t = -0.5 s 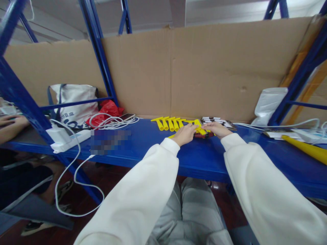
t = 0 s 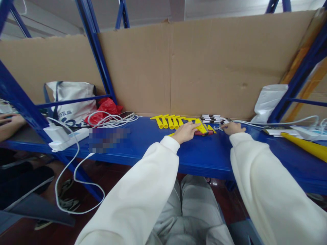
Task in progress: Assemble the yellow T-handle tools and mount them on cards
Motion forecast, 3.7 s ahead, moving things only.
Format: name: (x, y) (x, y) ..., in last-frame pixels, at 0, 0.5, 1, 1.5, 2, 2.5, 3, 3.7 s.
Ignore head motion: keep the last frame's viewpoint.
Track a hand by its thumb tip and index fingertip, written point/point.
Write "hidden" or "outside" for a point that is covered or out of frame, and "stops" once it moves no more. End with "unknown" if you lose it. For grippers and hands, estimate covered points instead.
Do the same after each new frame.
yellow T-handle tool: (196, 128) (196, 128) (196, 128) (196, 128) (204, 130) (203, 130) (202, 131) (200, 126)
left hand: (195, 129)/(199, 124) (196, 129)/(200, 125) (197, 129)/(201, 125) (197, 130)/(201, 126) (204, 130)/(208, 131) (203, 132)/(206, 129) (203, 133)/(207, 130) (198, 128)/(202, 124)
right hand: (223, 129)/(219, 129) (221, 131)/(215, 130) (219, 128)/(216, 130) (218, 129)/(217, 130) (206, 120)/(209, 122) (203, 123)/(206, 124) (202, 125)/(206, 121) (201, 123)/(202, 124)

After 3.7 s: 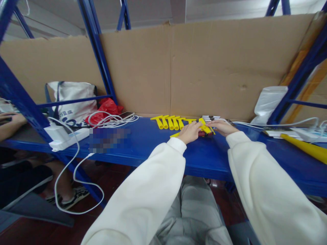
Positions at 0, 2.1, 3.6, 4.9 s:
yellow T-handle tool: (200, 127) (196, 129) (188, 133) (188, 133)
left hand: (198, 129)/(202, 125) (195, 132)/(200, 125) (195, 128)/(194, 126) (197, 128)/(197, 126)
right hand: (200, 124)/(202, 125) (220, 130)/(217, 130) (202, 122)/(202, 124) (197, 123)/(199, 124)

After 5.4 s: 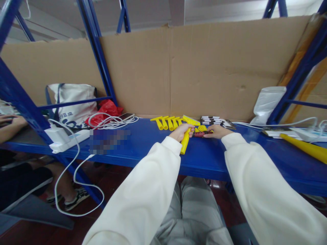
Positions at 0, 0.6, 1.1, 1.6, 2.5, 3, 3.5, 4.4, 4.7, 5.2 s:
red and black screwdriver: (201, 134) (201, 128) (211, 120) (215, 117) (215, 116) stops
left hand: (194, 128)/(193, 126) (190, 127)/(189, 124) (189, 128)/(188, 125) (189, 129)/(189, 126) (189, 129)/(189, 126) (189, 129)/(188, 126) (188, 129)/(188, 126) (189, 130)/(188, 126) (187, 129)/(186, 126) (186, 127)/(186, 124)
right hand: (201, 136)/(206, 135) (199, 127)/(205, 129) (218, 105)/(222, 111) (228, 103)/(232, 111) (227, 103)/(231, 111) (224, 102)/(228, 108) (223, 103)/(228, 108) (227, 102)/(230, 109) (224, 102)/(226, 110) (223, 103)/(224, 111)

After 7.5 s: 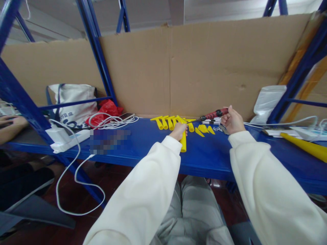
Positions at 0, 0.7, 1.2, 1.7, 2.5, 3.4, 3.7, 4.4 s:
red and black screwdriver: (214, 114) (213, 114) (213, 114) (213, 116) (213, 115) (212, 114) (213, 114) (209, 121)

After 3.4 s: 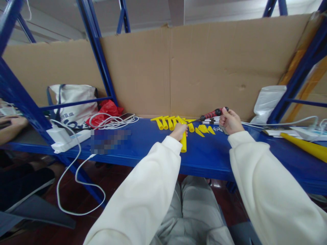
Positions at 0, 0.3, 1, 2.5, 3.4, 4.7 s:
yellow T-handle tool: (184, 135) (184, 135) (185, 135) (189, 132) (190, 132) (194, 124)
red and black screwdriver: (213, 114) (213, 114) (209, 121) (201, 135) stops
left hand: (188, 127)/(188, 124) (189, 126)/(188, 124) (190, 127)/(188, 124) (193, 131)/(197, 123) (192, 131)/(198, 124) (195, 129)/(201, 123)
right hand: (219, 105)/(225, 113) (221, 105)/(226, 111) (212, 110)/(221, 116) (221, 130)/(218, 128) (214, 127)/(213, 129) (201, 124)/(204, 125)

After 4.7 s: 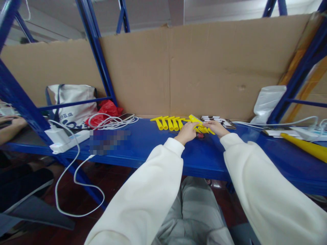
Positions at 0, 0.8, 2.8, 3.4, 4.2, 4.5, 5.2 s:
yellow T-handle tool: (193, 125) (193, 124) (192, 136) (193, 137) (194, 136) stops
left hand: (194, 130)/(199, 123) (190, 131)/(200, 123) (197, 133)/(199, 119) (200, 133)/(199, 123) (202, 134)/(202, 122) (202, 134)/(203, 122) (201, 129)/(199, 118)

